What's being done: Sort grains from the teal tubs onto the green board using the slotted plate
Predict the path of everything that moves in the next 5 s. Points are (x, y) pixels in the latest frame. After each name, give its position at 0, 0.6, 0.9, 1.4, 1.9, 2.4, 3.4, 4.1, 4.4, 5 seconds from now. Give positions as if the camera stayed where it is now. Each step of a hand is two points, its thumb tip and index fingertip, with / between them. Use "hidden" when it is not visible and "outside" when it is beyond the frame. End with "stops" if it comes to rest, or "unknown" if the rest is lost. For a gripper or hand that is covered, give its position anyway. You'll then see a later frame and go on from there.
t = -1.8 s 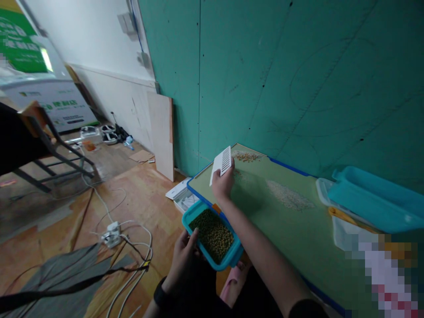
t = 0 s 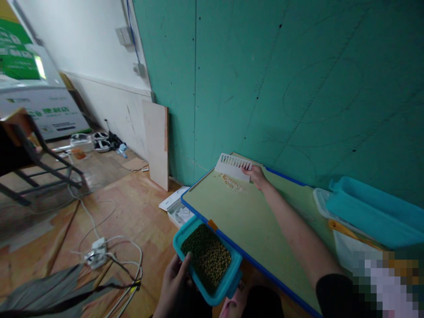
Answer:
white slotted plate: (233, 167) (226, 168) (229, 173) (234, 182) (240, 175) (236, 186) (231, 201) (245, 225) (244, 237) (236, 232)
left hand: (192, 254)/(192, 257) (195, 254)/(193, 255) (195, 253)/(194, 252) (198, 257)/(197, 255) (197, 260)/(196, 262) (199, 253)/(199, 255) (198, 251)/(200, 250) (193, 253)/(194, 254) (191, 250)/(191, 254) (191, 246)/(190, 251)

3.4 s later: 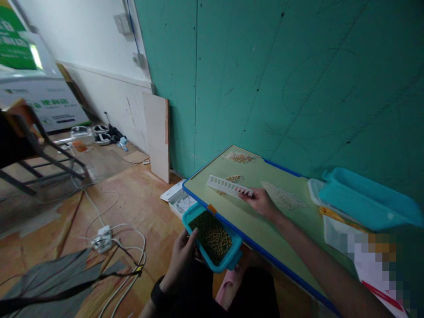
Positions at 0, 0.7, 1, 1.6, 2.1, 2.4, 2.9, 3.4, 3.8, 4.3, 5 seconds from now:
white slotted plate: (229, 187) (242, 208) (240, 217) (233, 213) (242, 173) (238, 174) (239, 174) (238, 174) (236, 175) (233, 177) (229, 180)
left hand: (199, 230)/(200, 230) (194, 231)/(195, 234) (193, 229)/(193, 233) (193, 225)/(191, 230) (197, 231)/(196, 234) (200, 234)/(198, 236) (200, 233)/(199, 236) (199, 233)/(198, 236) (199, 232)/(198, 236) (198, 233)/(199, 233) (199, 232)/(199, 233)
right hand: (239, 195)/(235, 194) (253, 217)/(249, 212) (251, 227)/(245, 220) (244, 221)/(238, 215) (248, 178)/(248, 181) (245, 179)/(245, 182) (246, 179)/(246, 183) (245, 179)/(245, 182) (244, 180)/(244, 184) (242, 182)/(240, 184) (238, 185)/(236, 184)

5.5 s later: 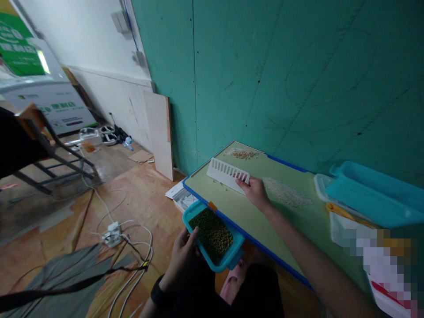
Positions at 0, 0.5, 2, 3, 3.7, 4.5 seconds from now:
white slotted plate: (228, 175) (225, 181) (246, 165) (239, 168) (236, 170) (228, 175)
left hand: (200, 229)/(201, 230) (194, 222)/(194, 224) (205, 230)/(203, 232) stops
right hand: (236, 180)/(235, 180) (234, 187)/(232, 184) (254, 168)/(255, 172) (246, 170)/(247, 174) (244, 171)/(244, 175) (237, 176)/(237, 178)

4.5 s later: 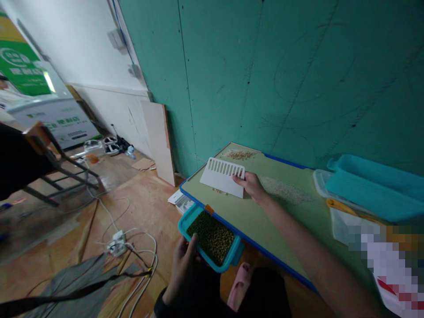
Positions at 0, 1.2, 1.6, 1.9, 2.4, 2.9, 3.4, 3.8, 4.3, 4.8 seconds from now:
white slotted plate: (223, 177) (254, 195) (248, 201) (237, 210) (233, 197) (241, 184) (242, 169) (239, 172) (233, 176) (228, 182)
left hand: (200, 236)/(198, 238) (195, 235)/(197, 237) (194, 234)/(196, 238) (194, 233)/(195, 236) (191, 232)/(193, 234) (193, 232)/(195, 234) stops
right hand: (232, 177)/(233, 179) (264, 198)/(264, 197) (259, 204)/(259, 205) (250, 214)/(250, 214) (243, 202)/(243, 202) (250, 190)/(251, 190) (249, 173)/(250, 176) (246, 175)/(248, 177) (241, 178)/(242, 178) (237, 183)/(237, 182)

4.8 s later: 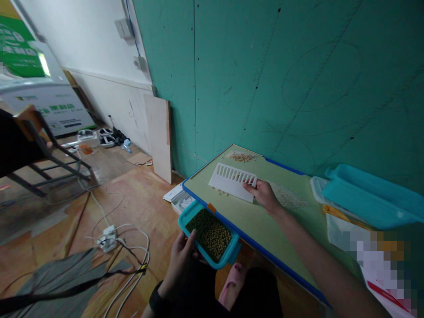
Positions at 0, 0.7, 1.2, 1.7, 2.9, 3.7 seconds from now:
small teal tub of beans: (209, 235) (208, 235) (210, 235) (216, 237) (202, 229) (206, 232)
white slotted plate: (233, 182) (232, 186) (238, 192) (263, 217) (224, 193) (257, 171)
left hand: (196, 232)/(197, 234) (197, 232)/(197, 233) (197, 232)/(198, 233) (205, 233)/(204, 235) (190, 226)/(190, 230) (194, 229)/(192, 233)
right hand: (242, 184)/(241, 183) (242, 189)/(241, 189) (248, 195)/(248, 195) (274, 227)/(271, 226) (233, 202)/(231, 199) (264, 173)/(265, 177)

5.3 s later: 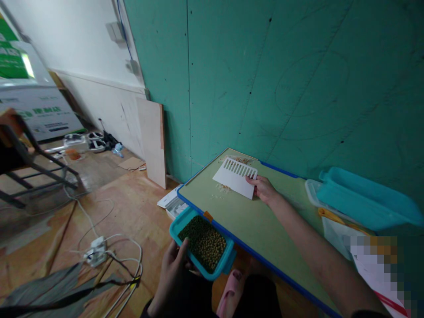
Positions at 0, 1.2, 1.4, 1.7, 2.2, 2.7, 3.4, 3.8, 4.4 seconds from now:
small teal tub of beans: (202, 243) (202, 243) (202, 243) (202, 244) (202, 243) (202, 244) (203, 243) (212, 249) (208, 245)
white slotted plate: (235, 177) (228, 179) (229, 176) (227, 180) (224, 184) (224, 187) (260, 190) (279, 225) (244, 243)
left hand: (189, 240)/(189, 241) (188, 241)/(188, 246) (188, 241)/(188, 245) (189, 241)/(187, 245) (189, 241)/(188, 245) (189, 242)/(189, 243) (190, 243)/(189, 246) (199, 245)/(199, 247) (195, 242)/(194, 244)
right hand: (244, 178)/(246, 178) (238, 179)/(239, 179) (237, 177)/(239, 177) (236, 180)/(237, 180) (234, 184)/(235, 184) (234, 187)/(236, 187) (270, 197)/(270, 197) (290, 240)/(288, 240) (260, 262)/(250, 247)

